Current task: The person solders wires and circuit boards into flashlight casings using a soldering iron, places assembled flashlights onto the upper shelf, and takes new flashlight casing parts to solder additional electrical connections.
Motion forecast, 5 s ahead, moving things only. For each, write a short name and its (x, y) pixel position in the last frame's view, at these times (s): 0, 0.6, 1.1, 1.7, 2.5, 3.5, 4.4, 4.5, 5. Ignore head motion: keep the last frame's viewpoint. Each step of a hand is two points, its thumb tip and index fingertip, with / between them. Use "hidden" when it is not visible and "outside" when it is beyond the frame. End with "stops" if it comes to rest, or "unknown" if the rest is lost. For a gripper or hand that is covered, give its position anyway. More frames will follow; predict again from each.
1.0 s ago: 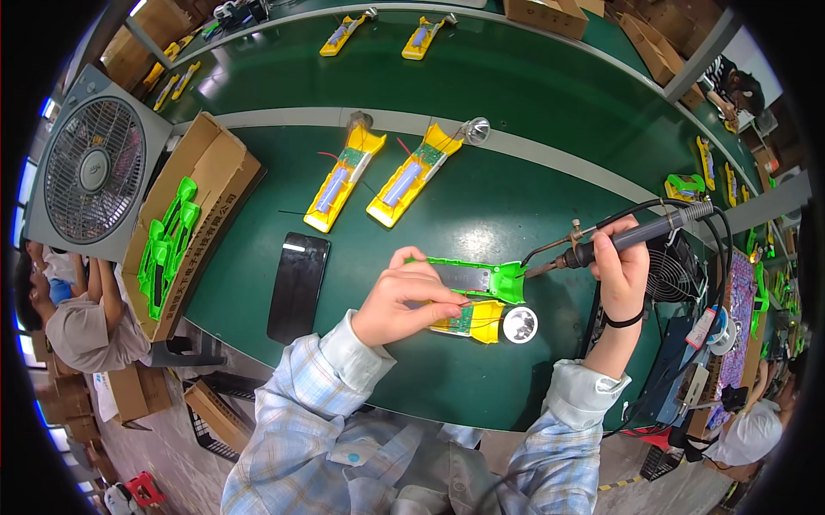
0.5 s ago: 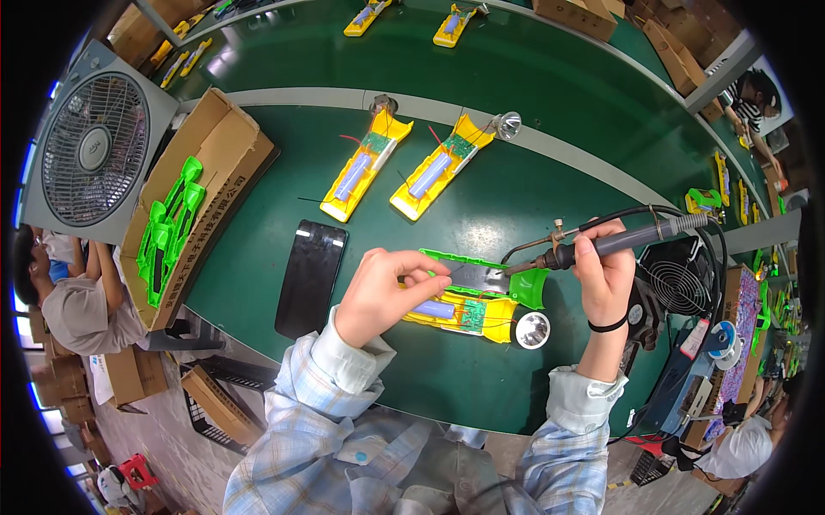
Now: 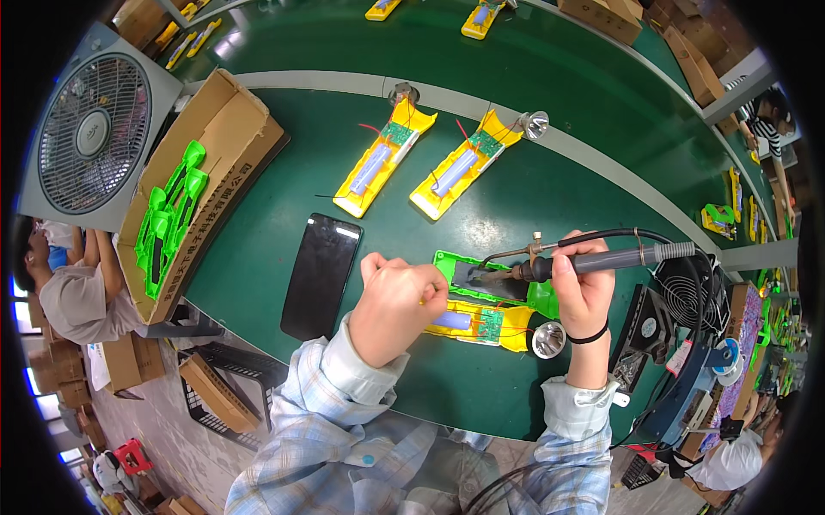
gray soldering iron with solder feed tube: (583, 263) (565, 258) (559, 257) (559, 256) (559, 256) (561, 261) (554, 267) (550, 272) (559, 286)
left hand: (437, 290)/(436, 292) (430, 298)/(435, 295) (435, 293)/(434, 288) (436, 284)/(434, 280) (436, 284)/(433, 282) (433, 280)/(429, 280) stops
right hand: (552, 262)/(558, 257) (539, 256)/(542, 254) (532, 256)/(536, 256) unknown

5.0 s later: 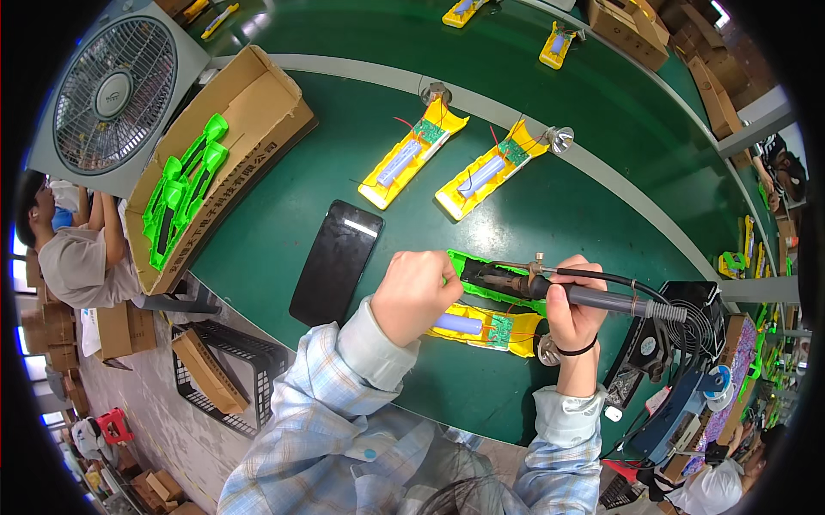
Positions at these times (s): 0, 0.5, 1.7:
gray soldering iron with solder feed tube: (576, 295) (588, 289) (708, 324)
green flashlight casing half: (500, 283) (500, 283) (500, 324)
left hand: (450, 276)/(445, 276) (453, 272)/(446, 271) (459, 328)/(482, 315)
right hand: (545, 288)/(556, 275) (558, 284)/(569, 274) (704, 313)/(699, 302)

